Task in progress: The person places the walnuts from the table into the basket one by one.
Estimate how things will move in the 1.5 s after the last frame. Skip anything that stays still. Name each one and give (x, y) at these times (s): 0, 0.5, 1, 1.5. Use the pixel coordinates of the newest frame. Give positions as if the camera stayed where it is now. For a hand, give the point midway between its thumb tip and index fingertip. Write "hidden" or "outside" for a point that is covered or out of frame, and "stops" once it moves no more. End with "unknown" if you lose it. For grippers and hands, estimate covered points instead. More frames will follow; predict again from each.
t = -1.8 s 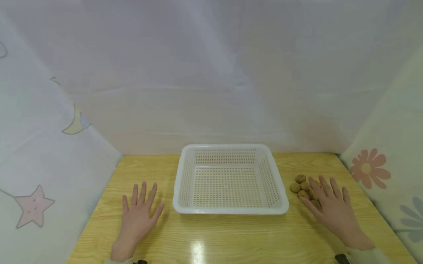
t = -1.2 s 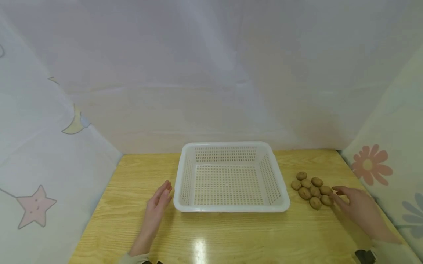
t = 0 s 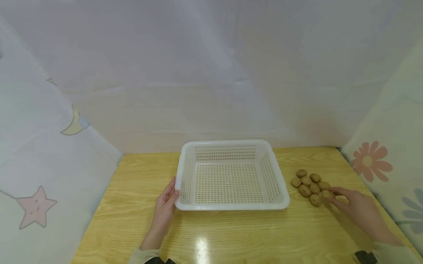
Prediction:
small brown walnut: (327, 195) (311, 185) (284, 172) (247, 162)
right hand: (333, 195) (317, 185) (290, 172) (252, 164)

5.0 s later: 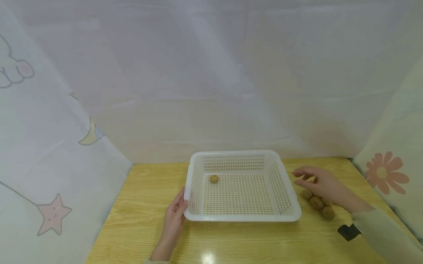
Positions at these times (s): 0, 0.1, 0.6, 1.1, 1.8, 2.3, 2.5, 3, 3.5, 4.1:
small brown walnut: (337, 198) (337, 198) (337, 198) (337, 198) (338, 199) (331, 192) (326, 191) (305, 182) (277, 172) (249, 168)
right hand: (299, 179) (305, 180) (332, 191) (344, 196) (345, 198) (338, 194) (333, 192) (313, 182) (282, 173) (253, 170)

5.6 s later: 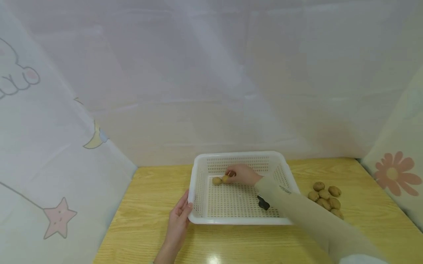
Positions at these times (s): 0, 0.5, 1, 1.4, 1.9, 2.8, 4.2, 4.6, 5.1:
small brown walnut: (334, 191) (334, 191) (334, 191) (334, 191) (334, 191) (334, 191) (334, 191) (330, 189) (313, 183)
right hand: (229, 180) (228, 178) (238, 173) (253, 175) (280, 178) (335, 188) (340, 190) (338, 190) (320, 183)

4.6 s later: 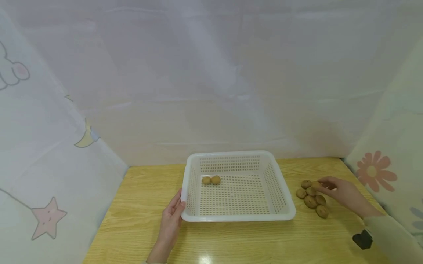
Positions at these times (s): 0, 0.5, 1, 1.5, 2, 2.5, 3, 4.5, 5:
small brown walnut: (316, 186) (301, 180) (277, 169) (251, 162) (232, 168) (228, 177) (225, 178) stops
right hand: (323, 187) (307, 180) (282, 170) (256, 164) (237, 169) (231, 179) (229, 179) (270, 171) (295, 176)

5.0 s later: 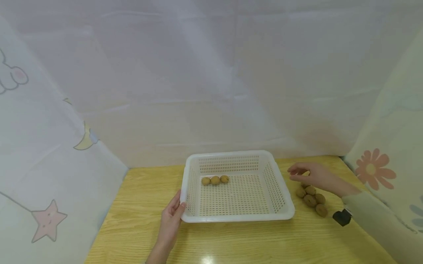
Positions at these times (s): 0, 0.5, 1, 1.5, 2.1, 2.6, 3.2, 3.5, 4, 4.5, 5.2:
small brown walnut: (320, 199) (320, 199) (320, 199) (319, 198) (312, 190) (295, 178) (264, 164) (250, 161) (234, 168) (232, 174) (232, 179)
right hand: (294, 176) (313, 188) (327, 197) (325, 198) (319, 190) (301, 178) (270, 164) (255, 162) (239, 167) (236, 174) (236, 175)

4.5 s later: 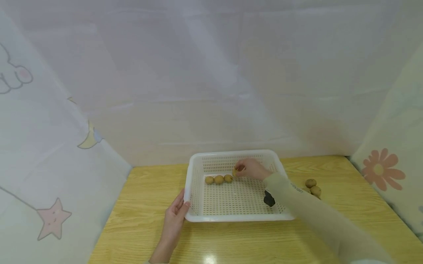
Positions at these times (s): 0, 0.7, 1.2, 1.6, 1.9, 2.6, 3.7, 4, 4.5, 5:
small brown walnut: (327, 212) (327, 212) (327, 212) (327, 212) (327, 212) (327, 212) (326, 210) (326, 211) (327, 205) (312, 191)
right hand: (240, 174) (240, 174) (248, 168) (264, 167) (281, 172) (319, 187) (333, 210) (332, 210) (333, 205) (319, 192)

